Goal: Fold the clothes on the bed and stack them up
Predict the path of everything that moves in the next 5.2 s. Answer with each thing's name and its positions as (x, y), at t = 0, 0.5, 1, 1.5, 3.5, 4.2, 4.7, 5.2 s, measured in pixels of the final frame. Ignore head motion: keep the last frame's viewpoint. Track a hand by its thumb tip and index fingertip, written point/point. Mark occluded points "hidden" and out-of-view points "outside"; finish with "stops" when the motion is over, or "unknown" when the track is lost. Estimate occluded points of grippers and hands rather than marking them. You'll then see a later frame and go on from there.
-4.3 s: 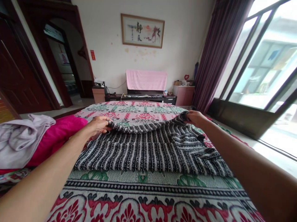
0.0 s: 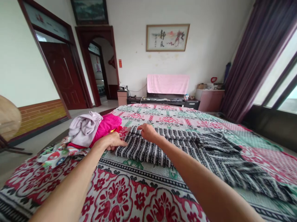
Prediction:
black and white striped sweater: (190, 148) (183, 150) (187, 151) (202, 155) (177, 147) (174, 149) (175, 150) (168, 153)
right hand: (143, 132)/(137, 130) (126, 134)/(132, 130) unknown

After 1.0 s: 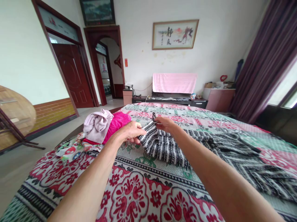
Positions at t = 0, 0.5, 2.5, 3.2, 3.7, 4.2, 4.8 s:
black and white striped sweater: (204, 151) (219, 156) (192, 147) (185, 149) (187, 150) (181, 152) (176, 156)
left hand: (147, 136)/(143, 135) (179, 151)/(179, 149) (148, 131)/(145, 128) (178, 147)/(176, 145) (174, 153)/(169, 153) (158, 145)/(157, 144) (149, 146)/(150, 144)

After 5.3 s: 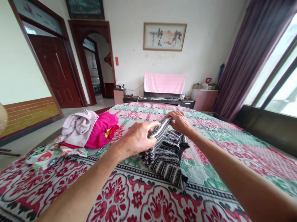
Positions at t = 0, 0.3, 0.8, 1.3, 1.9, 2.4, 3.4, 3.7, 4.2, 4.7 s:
black and white striped sweater: (166, 150) (173, 143) (174, 152) (173, 155) (173, 154) (168, 137) (162, 139) (162, 139) (163, 139) (163, 137)
left hand: (153, 138)/(160, 125) (178, 162)/(183, 154) (174, 151)/(175, 146) (177, 176)/(176, 156) (169, 186)/(177, 160) (149, 141)/(159, 140) (143, 142)/(151, 137) (142, 143)/(150, 137) (143, 143)/(150, 136) (146, 142)/(149, 135)
right hand: (170, 120)/(166, 118) (183, 132)/(178, 128) (187, 131)/(180, 129) (179, 138)/(176, 132) (180, 135)/(180, 130) (185, 131)/(183, 125) (184, 138)/(178, 137) (185, 140)/(179, 137) (188, 150)/(180, 140) (188, 147)/(178, 137)

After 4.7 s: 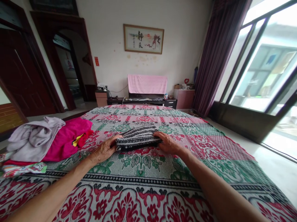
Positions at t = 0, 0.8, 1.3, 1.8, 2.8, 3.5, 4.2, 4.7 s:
black and white striped sweater: (137, 138) (141, 146) (142, 152) (142, 150) (145, 146) (145, 149) (148, 147) (154, 145)
left hand: (119, 145)/(123, 138) (119, 132)/(120, 137) (123, 136)/(122, 140) unknown
right hand: (161, 145)/(153, 136) (160, 130)/(156, 133) (163, 141)/(160, 142) (164, 138)/(159, 135) (166, 130)/(169, 123) (168, 136)/(169, 138) (165, 133)/(168, 129) (163, 135)/(172, 124)

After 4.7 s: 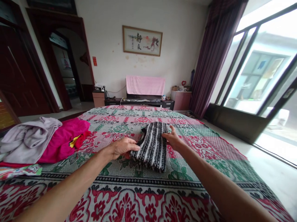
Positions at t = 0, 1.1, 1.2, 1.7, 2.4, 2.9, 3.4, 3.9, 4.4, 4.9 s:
black and white striped sweater: (152, 146) (186, 139) (188, 139) (193, 138) stops
pale lilac garment: (29, 139) (29, 139) (29, 139) (29, 139) (29, 139) (29, 139) (43, 130) (49, 124) (55, 127) (22, 135)
left hand: (142, 149)/(140, 151) (166, 152)/(168, 148) (151, 151)/(154, 149) (110, 150)/(112, 149) (106, 152)/(109, 151) (61, 129)/(62, 123) (47, 139)/(40, 136) (53, 127)/(52, 128) (48, 126)/(50, 126) (5, 136)/outside

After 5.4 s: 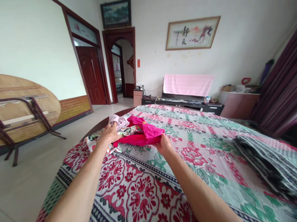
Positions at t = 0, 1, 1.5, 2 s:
pale lilac garment: (118, 122) (121, 123) (116, 129) (116, 129)
magenta garment: (148, 131) (203, 149) (199, 145) (223, 145)
red printed T-shirt: (135, 140) (170, 150) (170, 151) (173, 148)
left hand: (123, 135)/(116, 124) (118, 134)/(119, 127) (141, 135)/(144, 127) (152, 140)/(156, 138)
right hand: (157, 133)/(156, 133) (215, 145)/(214, 141) (201, 148)/(198, 147) (225, 147)/(220, 144)

